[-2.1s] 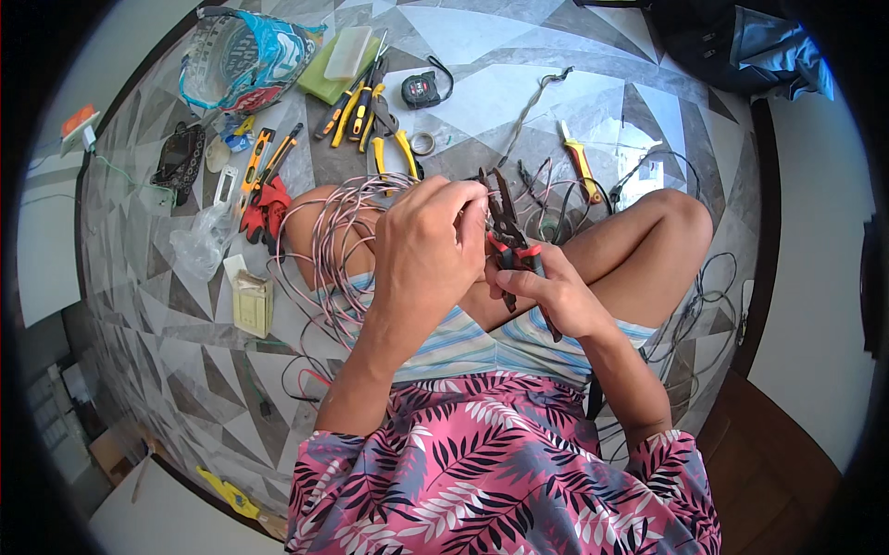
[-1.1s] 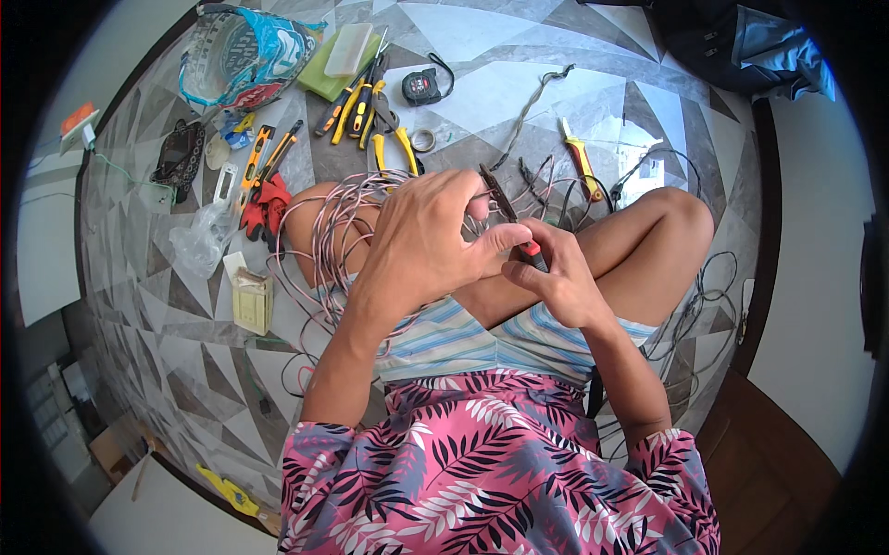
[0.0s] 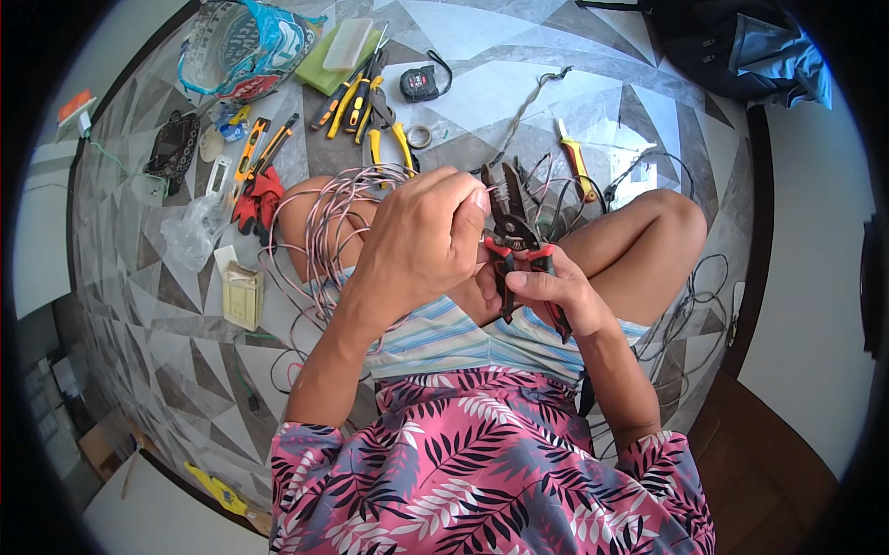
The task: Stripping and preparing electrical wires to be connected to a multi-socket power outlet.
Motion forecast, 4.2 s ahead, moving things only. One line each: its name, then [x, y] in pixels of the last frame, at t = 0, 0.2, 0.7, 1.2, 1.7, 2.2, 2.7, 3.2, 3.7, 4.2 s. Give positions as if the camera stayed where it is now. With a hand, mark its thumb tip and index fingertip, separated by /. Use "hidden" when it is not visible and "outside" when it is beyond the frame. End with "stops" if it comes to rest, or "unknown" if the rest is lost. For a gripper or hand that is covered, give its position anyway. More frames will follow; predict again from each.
red and black wire stripper: [518, 243] [518, 242] [520, 240] [520, 239] [524, 234] [518, 245] [514, 248] [543, 217] [527, 211] [568, 204]
coil of pink and black wire: [335, 233] [334, 234] [334, 232] [333, 235] [334, 235] [336, 235] [338, 234] [340, 233] [409, 211] [348, 227]
left hand: [479, 198]/[466, 205] [478, 193]/[469, 202] [485, 189]/[470, 198] [485, 189]/[470, 197] [498, 193]/[475, 196] [522, 235]/[445, 217] [514, 240]/[437, 227] [514, 255]/[430, 227] [405, 206]/[394, 202] [459, 205]/[470, 205]
right hand: [510, 275]/[478, 261] [508, 276]/[477, 259] [507, 279]/[488, 257] [503, 276]/[494, 256] [510, 268]/[506, 248] [506, 280]/[497, 259] [501, 285]/[496, 271] [514, 235]/[504, 220] [487, 238]/[510, 192] [526, 217]/[528, 196]

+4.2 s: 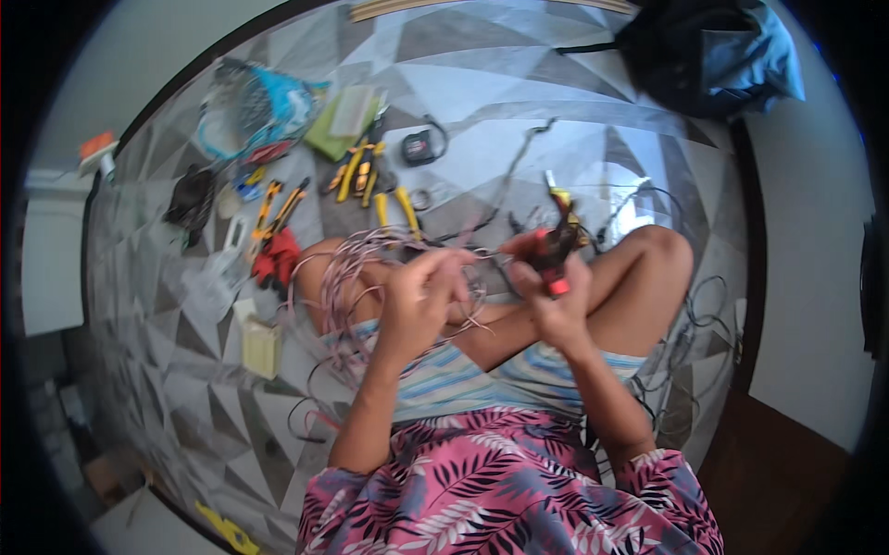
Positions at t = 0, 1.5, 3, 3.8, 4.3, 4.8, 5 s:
red and black wire stripper: [553, 253] [507, 285] [502, 286] [492, 287] [577, 373] [541, 394] [541, 394]
coil of pink and black wire: [361, 284] [352, 294] [351, 295] [356, 295] [349, 299] [352, 318] [352, 332]
left hand: [457, 263]/[467, 262] [474, 250]/[471, 252] [505, 283]/[443, 281] [491, 272]/[427, 289] [382, 283]/[402, 293] [370, 376]/[365, 343] [372, 396]/[379, 374]
right hand: [517, 268]/[517, 249] [510, 318]/[495, 329] [500, 317]/[497, 301] [491, 318]/[495, 322] [582, 398]/[591, 339] [468, 338]/[449, 314] [430, 319]/[415, 304]

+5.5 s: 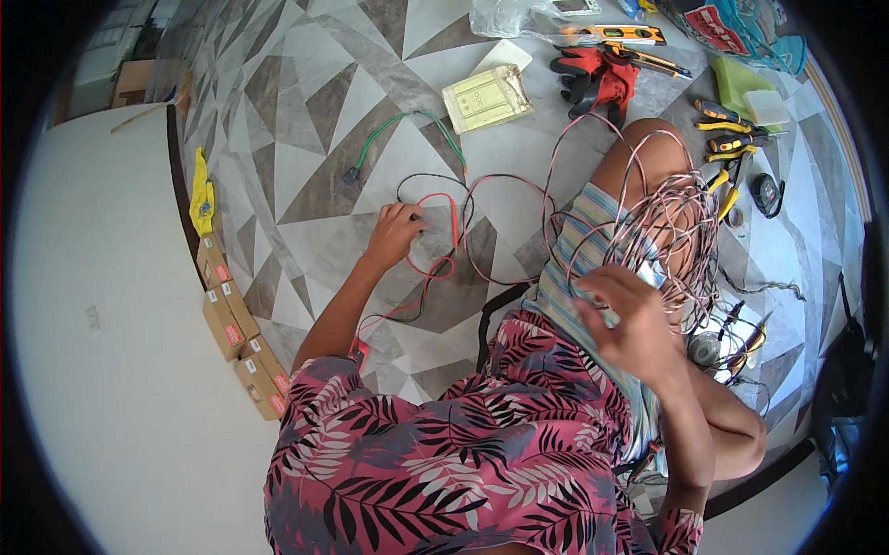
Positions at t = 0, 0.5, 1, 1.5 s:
black multimeter probe with lead: [411, 219] [475, 301] [480, 367] [559, 334]
red multimeter probe with lead: [454, 226] [454, 226] [461, 243] [429, 242]
left hand: [411, 232]/[425, 223] [469, 303]/[470, 294] [458, 242]/[470, 236] [427, 248]/[431, 242]
right hand: [588, 302]/[587, 284] [478, 325]/[469, 290] [471, 379]/[465, 374] [533, 350]/[517, 351]

